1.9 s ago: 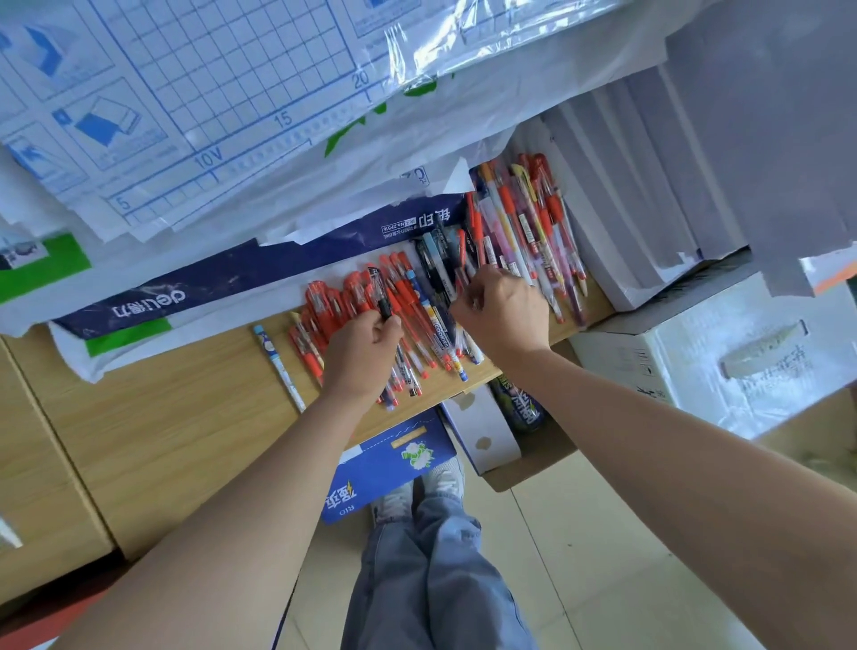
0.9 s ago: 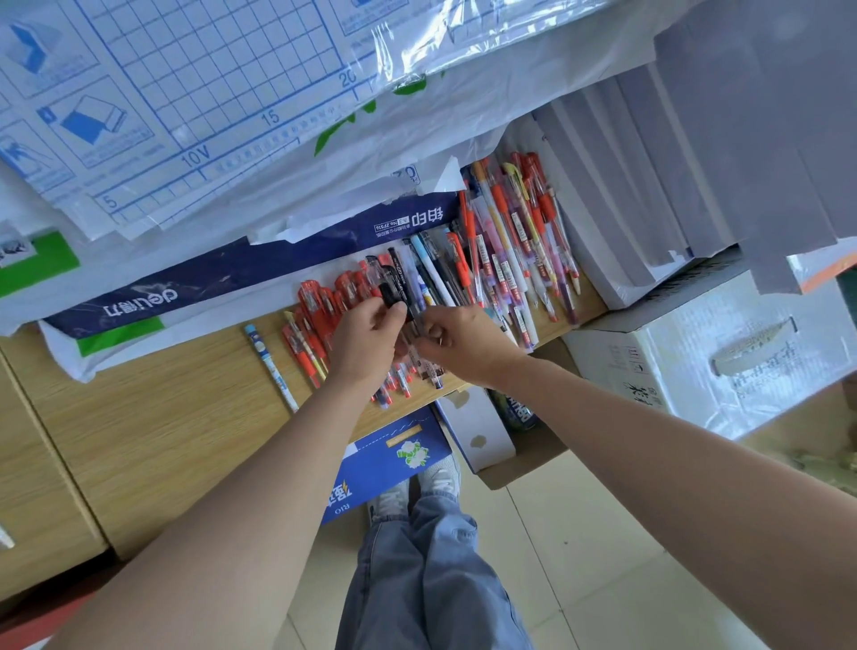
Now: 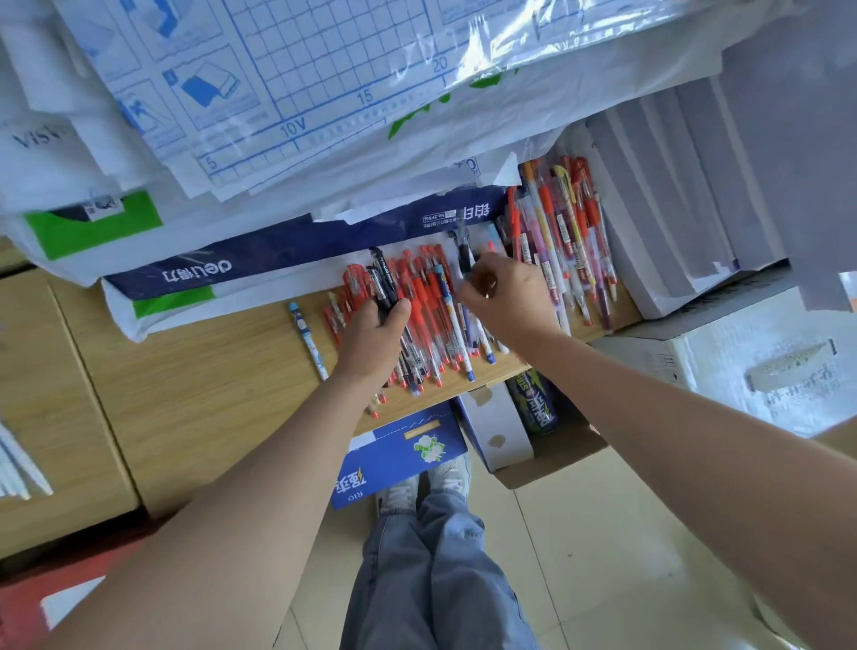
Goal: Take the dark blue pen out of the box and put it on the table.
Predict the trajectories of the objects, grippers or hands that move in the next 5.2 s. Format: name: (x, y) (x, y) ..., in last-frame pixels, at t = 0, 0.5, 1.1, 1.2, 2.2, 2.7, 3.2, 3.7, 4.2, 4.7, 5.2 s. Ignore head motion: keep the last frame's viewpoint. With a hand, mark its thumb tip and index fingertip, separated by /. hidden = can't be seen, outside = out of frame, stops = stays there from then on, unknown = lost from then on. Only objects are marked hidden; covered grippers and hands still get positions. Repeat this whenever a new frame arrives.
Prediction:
bunch of black pens: (394, 311) (232, 406) (207, 403) stops
black gel pen: (474, 279) (269, 386) (238, 395) (227, 401) hidden hidden hidden hidden hidden hidden hidden
blue patterned pens: (309, 343) (309, 343) (309, 343) (309, 343) (309, 343) (329, 330) (436, 323) (418, 314) (406, 317) (414, 318) (412, 327)
blue patterned pen: (454, 322) (454, 322) (454, 322) (454, 322) (454, 322) (453, 321) (446, 322) (423, 306) (412, 307) (418, 313) hidden
blue patterned pen: (477, 319) (477, 319) (477, 319) (477, 319) (477, 319) (477, 319) (477, 319) (477, 319) (471, 326) (451, 327) (420, 318)
left hand: (406, 296)/(397, 323) (243, 390)/(238, 415) (208, 414)/(178, 402) (209, 420)/(185, 409) (342, 357)/(328, 374) (328, 330)/(340, 361) (429, 329)/(441, 342) (418, 331)/(426, 337) (411, 330)/(414, 334) (420, 337)/(420, 340) (411, 343)/(422, 343)
right hand: (466, 280)/(473, 287) (264, 393)/(273, 390) (242, 393)/(242, 385) (233, 402)/(231, 394) (441, 336)/(433, 332) (448, 320)/(465, 318) (444, 321)/(449, 323) (484, 299)/(480, 300) (468, 310)/(481, 304) (450, 317)/(459, 331) (464, 318)/(461, 308)

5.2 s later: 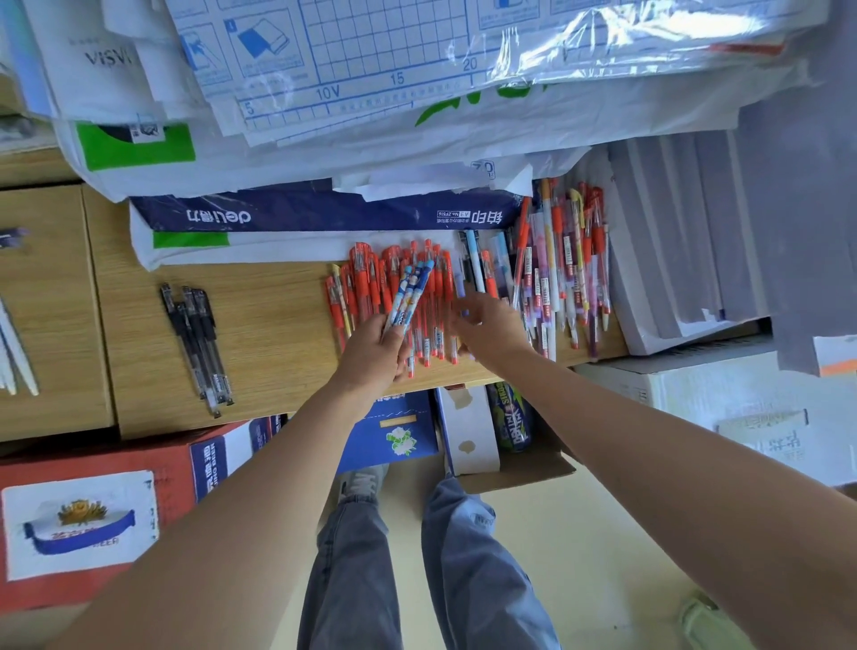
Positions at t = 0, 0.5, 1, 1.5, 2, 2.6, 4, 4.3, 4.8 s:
blue patterned pens: (403, 308) (403, 313) (415, 300) (430, 294) (450, 288) (451, 289) (86, 384) (17, 391) (71, 335)
bunch of thin white pens: (13, 351) (13, 351) (13, 351) (13, 351) (13, 351) (13, 351) (13, 351) (13, 351) outside
red gel pen: (521, 252) (521, 252) (510, 250) (505, 261) stops
left hand: (399, 324)/(409, 327) (400, 330)/(409, 334) (412, 320)/(420, 323) (428, 314)/(436, 317) (447, 304)/(455, 306) (447, 306)/(459, 312) (49, 415)/(72, 419) outside/(12, 422) (13, 373)/(9, 341)
right hand: (455, 313)/(455, 304) (462, 333)/(475, 284) (490, 316)/(497, 271) (548, 283)/(539, 259) (556, 275)/(555, 275) (540, 280)/(552, 298) (71, 371)/(75, 384) outside (35, 325)/(63, 328)

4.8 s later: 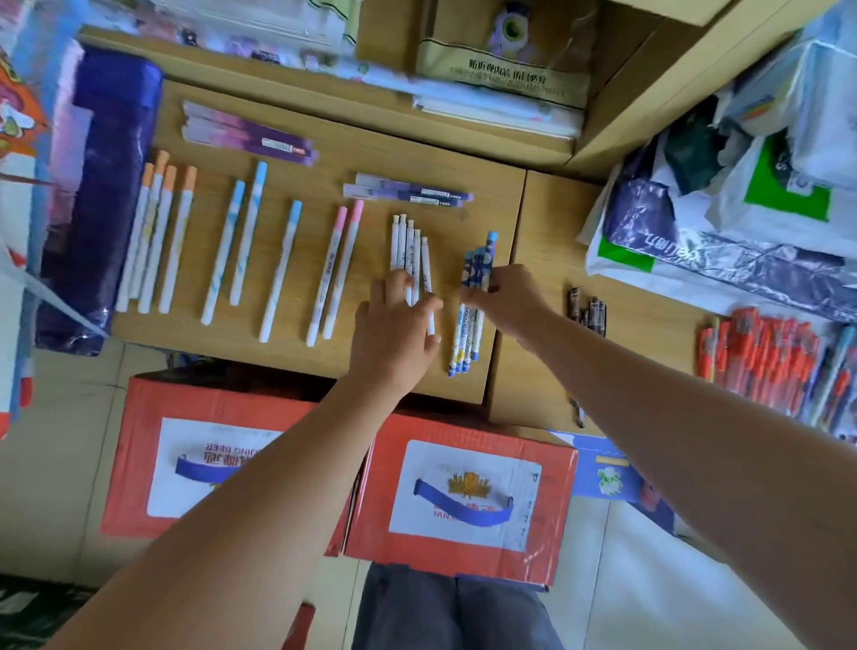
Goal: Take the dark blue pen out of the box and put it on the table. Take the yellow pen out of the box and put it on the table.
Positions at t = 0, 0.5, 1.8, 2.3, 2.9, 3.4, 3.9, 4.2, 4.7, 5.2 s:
blue patterned pens: (470, 306) (466, 300) (460, 295) stops
bunch of dark blue pens: hidden hidden hidden hidden hidden hidden hidden hidden (749, 393) (734, 385)
bunch of thin white pens: (410, 268) (401, 267) (405, 267) (403, 266) (400, 285) stops
left hand: (433, 330)/(433, 297) (410, 339)/(409, 310) (439, 297)/(436, 282) (420, 300)/(419, 282) (554, 339)/(560, 334) (696, 429)/(716, 384) (725, 416)/(736, 381) (728, 418)/(742, 384) (722, 402)/(727, 381) (744, 390)/(717, 388)
right hand: (458, 290)/(468, 297) (450, 298)/(482, 266) (479, 301)/(481, 280) (477, 298)/(480, 280) (587, 342)/(583, 336) (778, 429)/(770, 402) (802, 419)/(793, 392) (764, 412)/(750, 388) (775, 403)/(773, 396) (777, 393)/(797, 391)

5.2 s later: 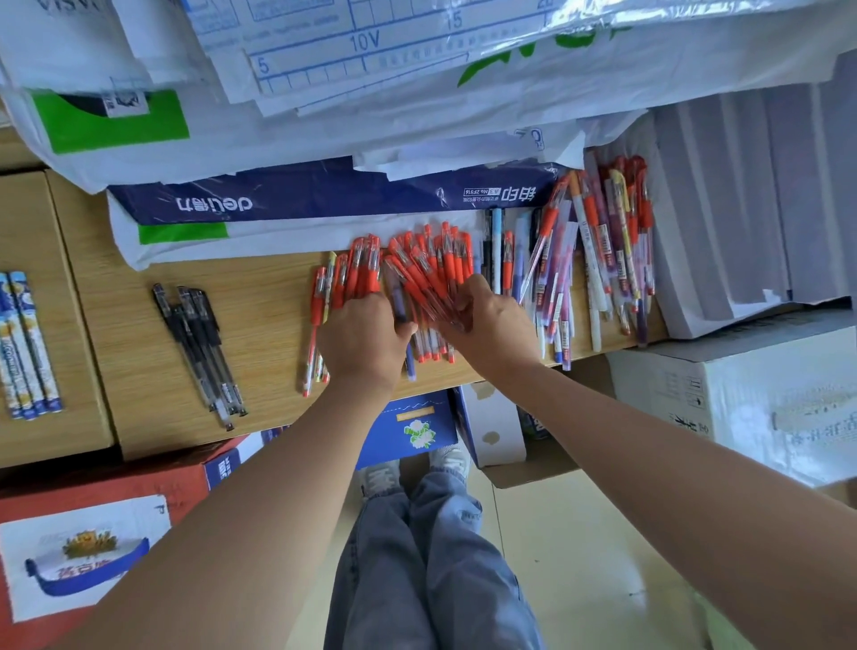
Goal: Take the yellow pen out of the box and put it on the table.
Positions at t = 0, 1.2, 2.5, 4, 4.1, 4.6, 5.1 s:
bunch of dark blue pens: (400, 319) (303, 328) (255, 349) (463, 303) (458, 301) (462, 304) (478, 301)
yellow pen: (325, 308) (325, 308) (239, 345) (262, 339) stops
bunch of red pens: (431, 284) (417, 284) (402, 283) (394, 288) stops
left hand: (414, 320)/(388, 328) (325, 326)/(308, 356) (269, 339)/(262, 365) (475, 285)/(474, 300) (471, 285)/(471, 301) (478, 289)/(469, 305) (494, 291)/(489, 305)
right hand: (435, 314)/(465, 301) (354, 313)/(359, 310) (356, 302)/(362, 313) (476, 330)/(487, 336) (499, 305)/(511, 316) (511, 305)/(522, 318) (511, 317)/(515, 325)

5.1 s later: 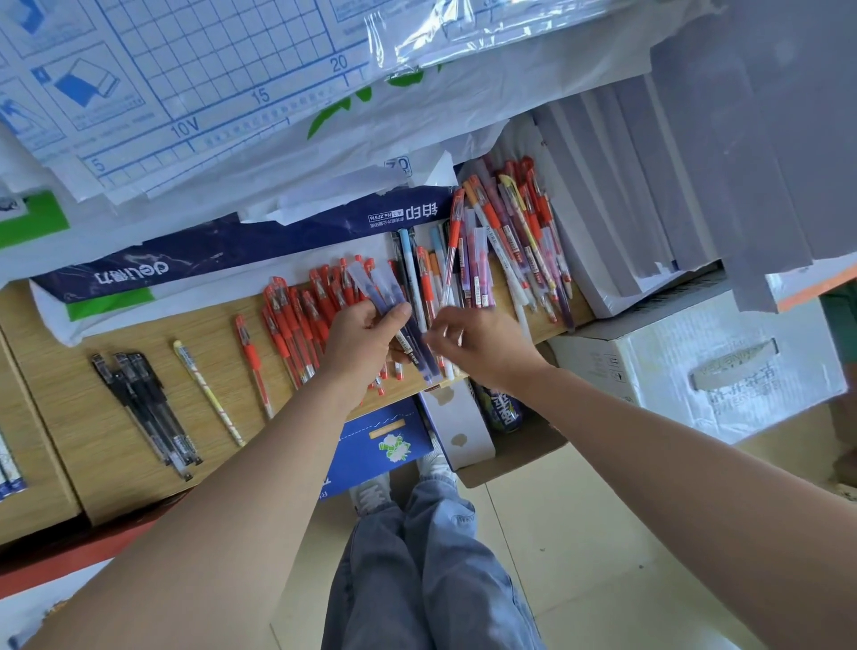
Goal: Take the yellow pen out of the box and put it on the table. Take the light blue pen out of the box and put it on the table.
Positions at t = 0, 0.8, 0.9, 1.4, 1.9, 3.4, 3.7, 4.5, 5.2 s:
bunch of dark blue pens: (395, 319) (416, 313) (414, 311) (266, 377) outside outside outside outside outside
left hand: (407, 307)/(408, 320) (425, 299)/(433, 312) (424, 299)/(430, 316) (240, 351)/(221, 349) outside outside outside outside (225, 413)/(248, 381)
right hand: (429, 328)/(437, 334) (445, 313)/(447, 313) (410, 340)/(418, 349) (283, 428)/(312, 434) outside outside outside outside (310, 384)/(305, 375)

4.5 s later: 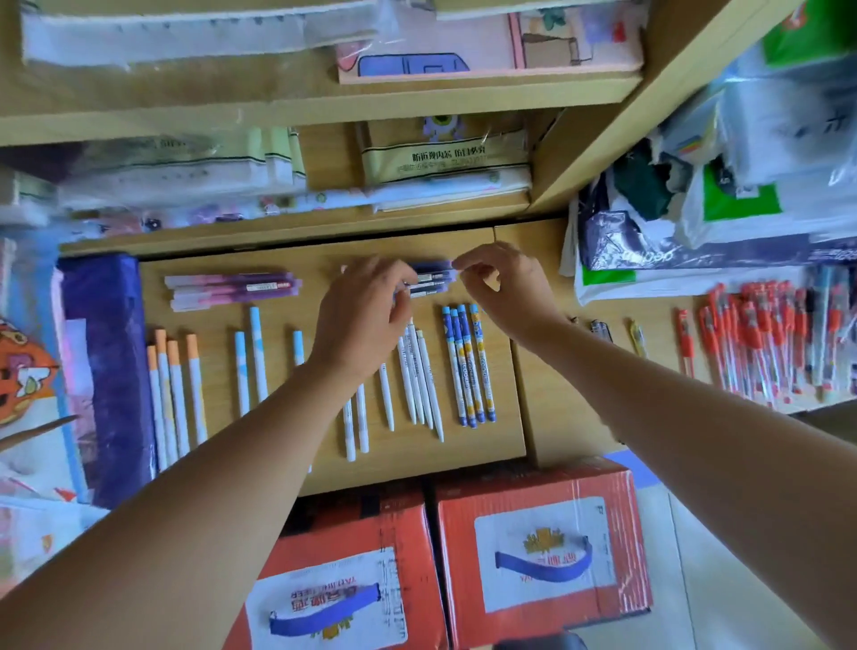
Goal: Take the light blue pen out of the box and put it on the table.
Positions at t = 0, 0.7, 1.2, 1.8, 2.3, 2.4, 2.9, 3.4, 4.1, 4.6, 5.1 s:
white pen with light blue cap: (818, 326) (818, 326) (818, 326) (827, 307) (808, 322) (807, 324) (793, 319) (800, 329) (846, 307) (816, 332) (696, 387)
white pen with light blue cap: hidden hidden outside outside outside outside outside outside outside outside (843, 419)
red gel pen: (851, 289) (851, 289) (851, 289) (851, 289) (851, 294) (839, 295) (811, 329) (818, 333) hidden hidden hidden
left hand: (402, 289)/(409, 282) (725, 387)/(731, 364) (802, 380)/(796, 351) (821, 338)/(805, 326) (831, 306)/(803, 328) (829, 309)/(799, 330) (812, 299)/(789, 323) (822, 311)/(795, 331) outside (829, 309)/(801, 317) (674, 343)/(662, 355)
right hand: (469, 271)/(456, 269) (782, 378)/(769, 370) (825, 357)/(833, 351) (812, 350)/(846, 360) (837, 322)/(850, 334) (822, 327)/(834, 337) (801, 347)/(805, 356) (829, 330)/(838, 332) (856, 338)/(855, 342) (842, 338)/(836, 361) (716, 395)/(707, 412)

